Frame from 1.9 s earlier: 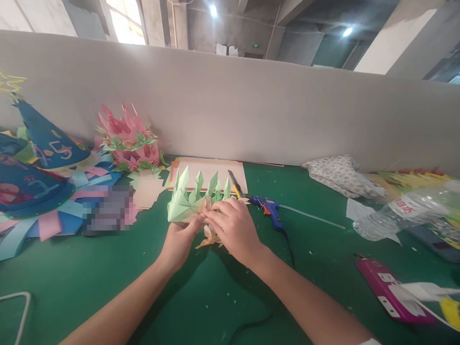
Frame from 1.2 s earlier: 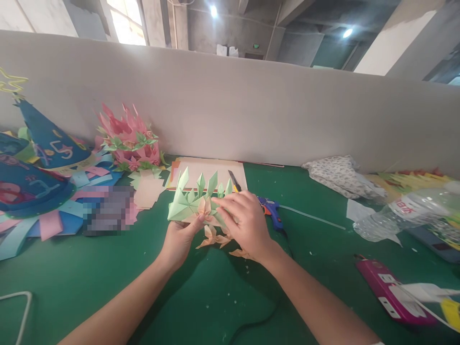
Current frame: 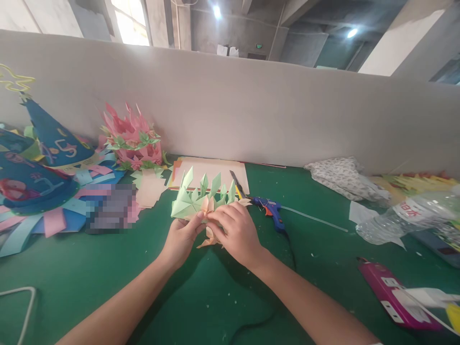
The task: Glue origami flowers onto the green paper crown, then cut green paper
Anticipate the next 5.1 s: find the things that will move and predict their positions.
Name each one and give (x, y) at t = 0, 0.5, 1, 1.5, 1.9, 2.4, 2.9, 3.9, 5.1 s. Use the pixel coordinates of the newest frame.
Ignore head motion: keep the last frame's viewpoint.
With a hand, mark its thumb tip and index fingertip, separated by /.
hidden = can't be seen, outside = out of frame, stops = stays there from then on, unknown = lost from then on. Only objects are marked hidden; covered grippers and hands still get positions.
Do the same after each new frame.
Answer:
green paper crown: (201, 199) (202, 200) (201, 199) (200, 199) (202, 200) (203, 201) (201, 200) (196, 195) (190, 192)
peach origami flower: (207, 209) (208, 210) (206, 209) (205, 208) (207, 209) (208, 210) (201, 207) (191, 201) (181, 195)
left hand: (206, 214)/(214, 217) (208, 217)/(214, 219) (205, 214)/(212, 220) (205, 213)/(212, 211) (205, 215)/(213, 210) (207, 217)/(215, 210) (200, 209)/(206, 204) (193, 204)/(196, 200) (194, 206)/(191, 190)
right hand: (210, 221)/(208, 218) (209, 217)/(211, 221) (208, 218)/(208, 216) (207, 221)/(208, 215) (207, 223)/(207, 215) (208, 226)/(210, 216) (222, 225)/(219, 217) (275, 204)/(281, 216) (275, 210)/(282, 214)

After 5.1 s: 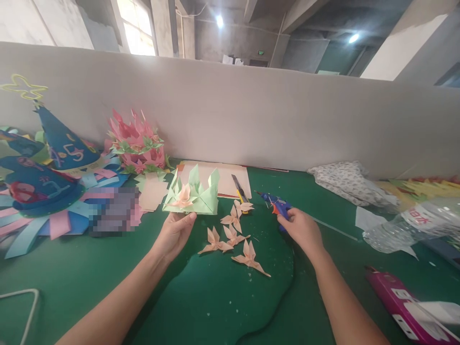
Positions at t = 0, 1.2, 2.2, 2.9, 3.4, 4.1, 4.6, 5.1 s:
green paper crown: (192, 196) (207, 195) (203, 190) (199, 198) (200, 198) (200, 197) (206, 199) (205, 198)
blue hot glue gun: (279, 206) (278, 194) (262, 204) (238, 222) (236, 222) (237, 223) (240, 220) (242, 220)
peach origami flower: (183, 199) (205, 189) (179, 186) (178, 206) (179, 207) (177, 207) (182, 210) (181, 210)
left hand: (196, 210)/(193, 194) (209, 191)/(217, 185) (201, 201)/(191, 184) (203, 210)/(199, 200) stops
right hand: (278, 215)/(285, 219) (275, 207)/(275, 206) (260, 219)/(260, 236) (239, 234)/(235, 230) (237, 234)/(233, 228) (237, 235)/(233, 227) (239, 232)/(239, 231) (241, 232)/(242, 232)

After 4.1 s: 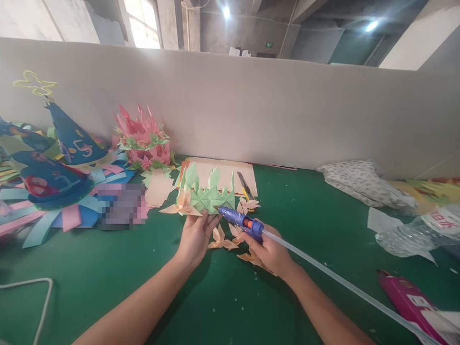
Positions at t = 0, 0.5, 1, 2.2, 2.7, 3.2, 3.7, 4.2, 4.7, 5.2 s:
blue hot glue gun: (244, 221) (247, 219) (250, 219) (285, 197) (279, 210) stops
peach origami flower: (252, 258) (252, 258) (252, 258) (252, 258) (252, 258) (253, 257) (240, 231) (217, 207) stops
right hand: (243, 233)/(239, 225) (246, 231)/(245, 230) (248, 231)/(249, 231) (283, 204)/(283, 208) (274, 214)/(281, 216) (256, 267)/(256, 258) (244, 238)/(246, 236) (220, 211)/(218, 211) (219, 210)/(214, 209) (219, 209)/(215, 209)

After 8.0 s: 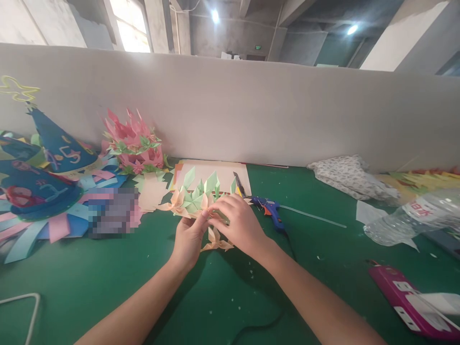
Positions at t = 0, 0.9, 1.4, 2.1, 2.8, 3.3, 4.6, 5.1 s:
green paper crown: (203, 197) (205, 197) (204, 196) (199, 196) (193, 196) (196, 196) (202, 197) (201, 198)
blue hot glue gun: (270, 209) (270, 209) (270, 209) (270, 209) (273, 210) (271, 209) (271, 200) (269, 200)
peach origami flower: (177, 203) (179, 204) (183, 202) (184, 204) (189, 204) (192, 206) (182, 204) (176, 198)
peach origami flower: (206, 206) (210, 205) (212, 204) (212, 206) (215, 207) (219, 211) (202, 220) (198, 211)
left hand: (209, 211)/(211, 210) (211, 213)/(212, 214) (201, 207)/(208, 201) (180, 201)/(187, 193) (184, 202)/(191, 194) (190, 202)/(198, 197) (181, 199)/(193, 191) (163, 203)/(186, 184)
right hand: (210, 218)/(209, 213) (214, 212)/(209, 213) (218, 208)/(214, 208) (229, 206)/(230, 207) (279, 211)/(286, 217) (268, 216)/(277, 220) (270, 206)/(268, 214) (269, 206)/(268, 214)

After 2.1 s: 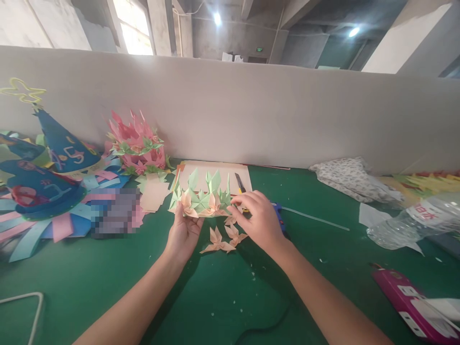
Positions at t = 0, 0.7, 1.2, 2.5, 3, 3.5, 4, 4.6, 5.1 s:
blue hot glue gun: (277, 214) (275, 211) (273, 210) (273, 202) (271, 201) (271, 201) (270, 202) (266, 208) (253, 216)
peach origami flower: (186, 205) (191, 205) (194, 207) (184, 205) (178, 199) (175, 187) hidden hidden (172, 203)
peach origami flower: (214, 207) (216, 208) (221, 212) (204, 221) (200, 212) (191, 193) (183, 182) (179, 187) hidden
left hand: (182, 202)/(189, 194) (186, 203)/(193, 195) (192, 203)/(200, 198) (183, 199)/(195, 192) (166, 203)/(189, 185) (198, 207)/(196, 191) (188, 198)/(187, 183) (200, 206)/(193, 190) (198, 207)/(193, 198)
right hand: (231, 207)/(232, 208) (280, 213)/(288, 218) (269, 218)/(279, 221) (272, 207)/(270, 215) (271, 208)/(270, 215) (270, 209)/(270, 216) (270, 210)/(268, 215) (261, 222)/(258, 223) (249, 228)/(248, 239)

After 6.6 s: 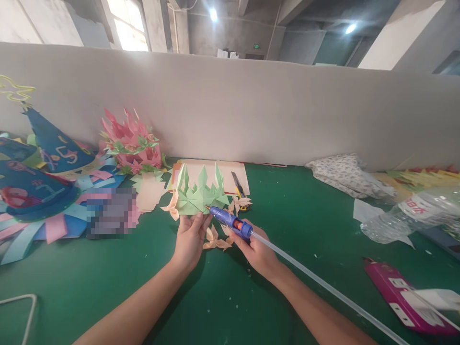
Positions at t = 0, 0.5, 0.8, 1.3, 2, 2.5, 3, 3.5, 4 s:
blue hot glue gun: (234, 222) (232, 224) (231, 224) (234, 222) (260, 205) (272, 202) (261, 205) (267, 209) (267, 209)
peach origami flower: (231, 233) (231, 233) (231, 233) (231, 233) (231, 233) (231, 233) (231, 233) (230, 235) (207, 204)
left hand: (203, 212)/(197, 208) (204, 212)/(198, 202) (203, 211)/(197, 207) (201, 210)/(195, 212) (196, 208)/(191, 197) (193, 207)/(188, 195) (194, 207)/(190, 197) (195, 208)/(193, 201) (202, 213)/(198, 211)
right hand: (233, 233)/(232, 231) (231, 233)/(233, 234) (231, 235)/(234, 236) (233, 233)/(233, 236) (259, 215)/(258, 215) (274, 207)/(279, 220) (263, 213)/(260, 216) (239, 234)/(231, 237) (218, 211)/(209, 209)

